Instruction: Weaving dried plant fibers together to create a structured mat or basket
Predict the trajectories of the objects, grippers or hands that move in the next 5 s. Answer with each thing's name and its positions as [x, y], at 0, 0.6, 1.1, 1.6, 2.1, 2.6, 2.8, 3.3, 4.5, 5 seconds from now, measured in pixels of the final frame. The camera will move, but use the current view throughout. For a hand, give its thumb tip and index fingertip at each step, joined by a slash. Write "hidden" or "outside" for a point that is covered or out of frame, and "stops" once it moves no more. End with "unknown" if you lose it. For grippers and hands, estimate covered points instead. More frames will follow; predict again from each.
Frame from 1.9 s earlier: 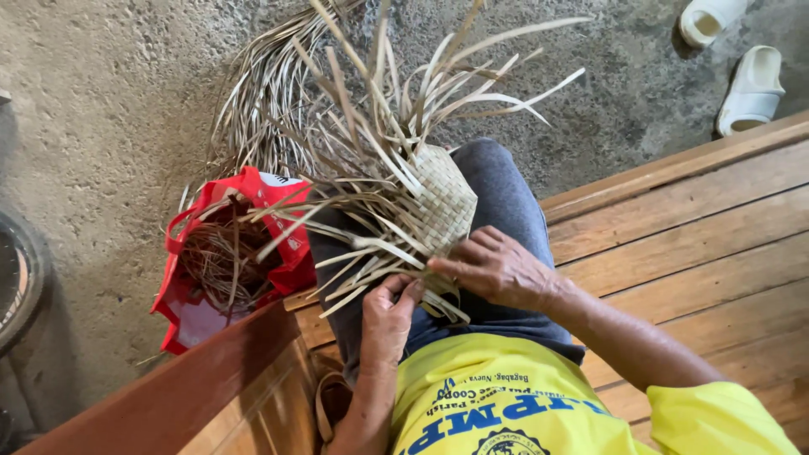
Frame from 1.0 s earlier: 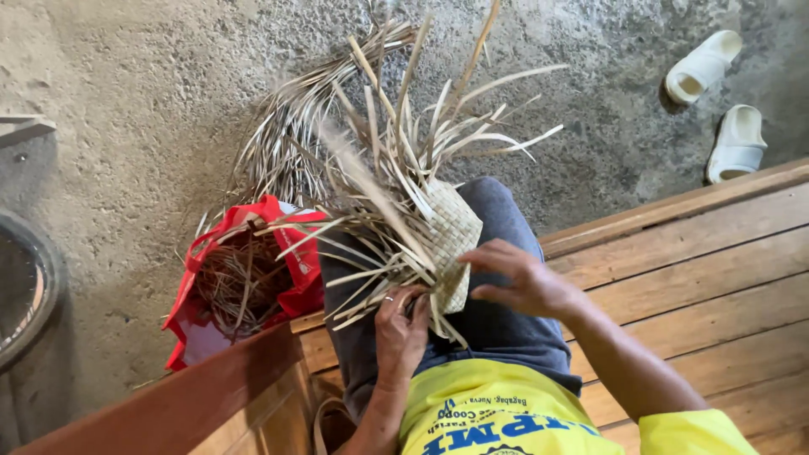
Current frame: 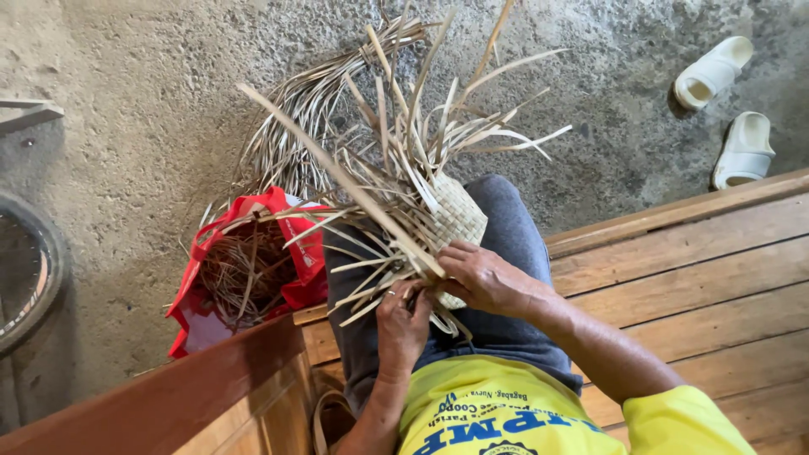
left hand: [425, 290]/[428, 283] [425, 293]/[431, 289] [429, 284]/[432, 281] [428, 290]/[432, 284] [430, 288]/[434, 280] [430, 275]/[437, 276] [432, 276]/[438, 274] [431, 280]/[433, 275] [443, 271]/[437, 260] [444, 270]/[444, 266]
right hand: [433, 286]/[446, 283] [435, 294]/[435, 295] [456, 309]/[435, 298] [441, 299]/[421, 289] [430, 276]/[422, 260] [458, 297]/[442, 289] [453, 286]/[435, 281] [423, 262]/[430, 259] [447, 293]/[448, 286] [447, 283]/[442, 266]

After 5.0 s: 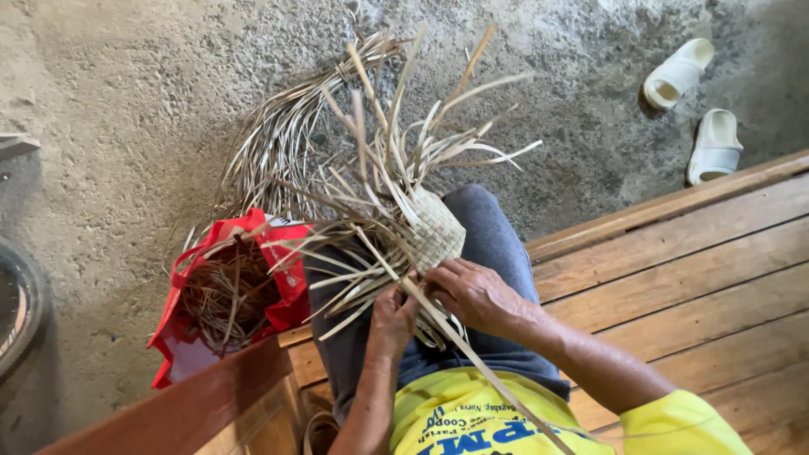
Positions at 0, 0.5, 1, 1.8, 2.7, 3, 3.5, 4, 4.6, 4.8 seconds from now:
left hand: [428, 283]/[428, 279] [422, 286]/[403, 279] [409, 275]/[414, 285] [368, 303]/[365, 295] [406, 290]/[408, 291] [408, 290]/[409, 291] [401, 297]/[400, 287] [401, 300]/[406, 290] [407, 298]/[407, 291] [406, 291]/[411, 290]
right hand: [430, 297]/[424, 280] [433, 284]/[429, 282] [445, 276]/[428, 266] [428, 296]/[407, 283] [427, 291]/[406, 292] [410, 288]/[408, 283] [402, 287]/[396, 287] [409, 308]/[402, 310] [405, 294]/[401, 295] [401, 289]/[395, 289]

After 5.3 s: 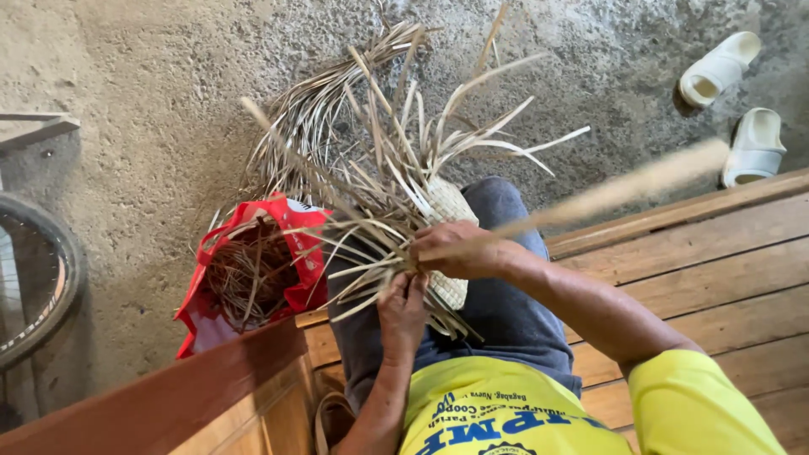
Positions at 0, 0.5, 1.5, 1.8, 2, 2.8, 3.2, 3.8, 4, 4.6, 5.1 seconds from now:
left hand: [423, 277]/[423, 275] [427, 271]/[433, 272] [435, 264]/[434, 273] [425, 264]/[429, 264] [429, 267]/[433, 267] [446, 268]/[435, 273] [450, 274]/[439, 274] [448, 276]/[440, 261] [444, 270]/[433, 261] [430, 257]/[436, 261] [431, 277]/[430, 278]
right hand: [416, 268]/[422, 261] [448, 290]/[431, 288] [435, 255]/[446, 251] [433, 261]/[433, 257] [423, 253]/[423, 252] [459, 270]/[454, 266] [461, 272]/[440, 263] [454, 256]/[455, 254] [464, 230]/[462, 226] [452, 261]/[434, 258] [452, 276]/[440, 264]

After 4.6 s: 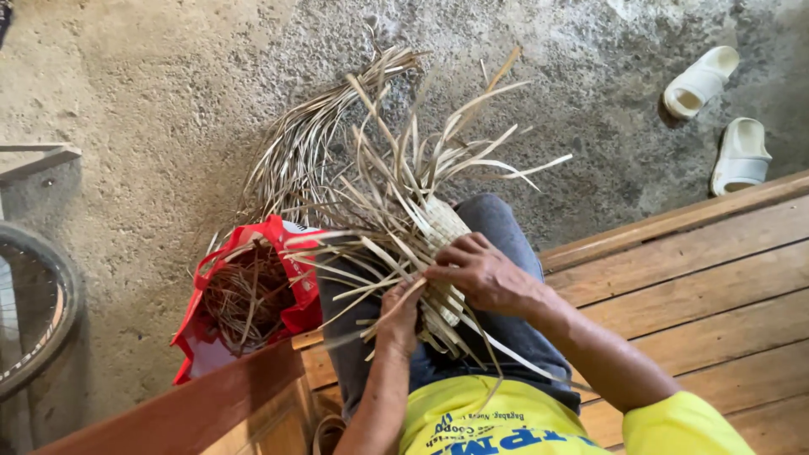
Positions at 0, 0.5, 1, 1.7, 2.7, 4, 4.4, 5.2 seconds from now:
left hand: [424, 273]/[430, 276] [425, 293]/[424, 295] [414, 298]/[418, 297] [419, 296]/[424, 289] [419, 300]/[424, 293] [424, 280]/[432, 273] [421, 291]/[428, 287] [418, 283]/[427, 273]
right hand: [443, 278]/[426, 275] [444, 293]/[432, 281] [425, 301]/[403, 292] [447, 315]/[427, 307] [416, 296]/[410, 295] [441, 287]/[424, 285] [412, 282]/[415, 279] [429, 280]/[431, 275]

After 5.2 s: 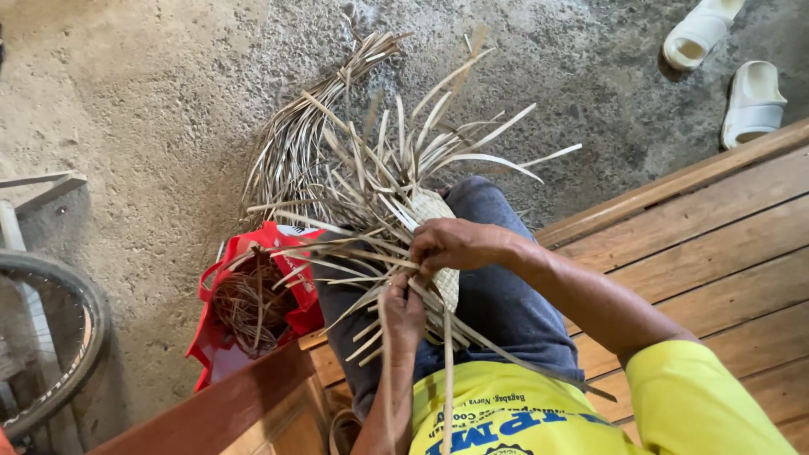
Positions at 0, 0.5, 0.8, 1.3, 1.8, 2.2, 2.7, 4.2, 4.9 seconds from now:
left hand: [413, 276]/[421, 265] [417, 283]/[420, 277] [426, 272]/[424, 276] [386, 255]/[416, 276] [441, 275]/[435, 283] [436, 282]/[431, 285] [451, 280]/[437, 286] [426, 297]/[426, 295] [428, 296]/[431, 295]
right hand: [420, 274]/[422, 269] [420, 284]/[424, 284] [436, 321]/[427, 322] [468, 342]/[471, 358] [491, 302]/[471, 315] [407, 281]/[392, 278] [447, 281]/[444, 276] [446, 282]/[427, 266] [429, 291]/[406, 273]

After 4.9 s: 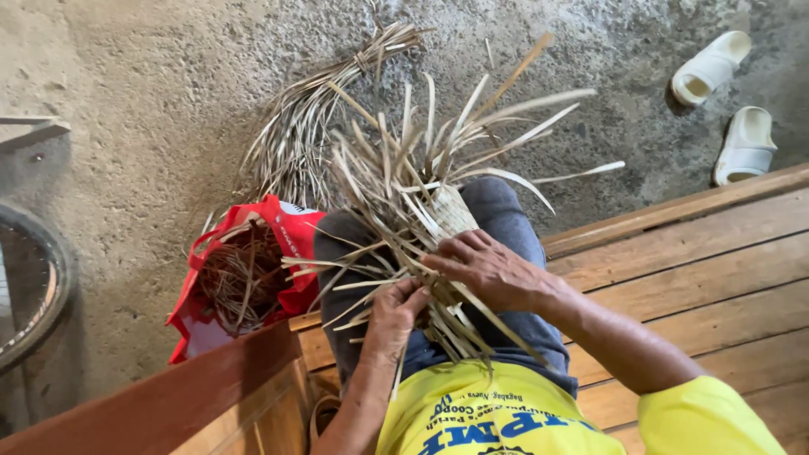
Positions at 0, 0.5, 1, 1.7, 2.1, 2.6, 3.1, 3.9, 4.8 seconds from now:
right hand: [445, 282]/[423, 261] [423, 280]/[415, 286] [430, 278]/[426, 284] [464, 312]/[431, 300] [430, 291]/[421, 291] [426, 272]/[421, 270] [428, 278]/[421, 277] [439, 281]/[423, 274] [455, 288]/[454, 292]

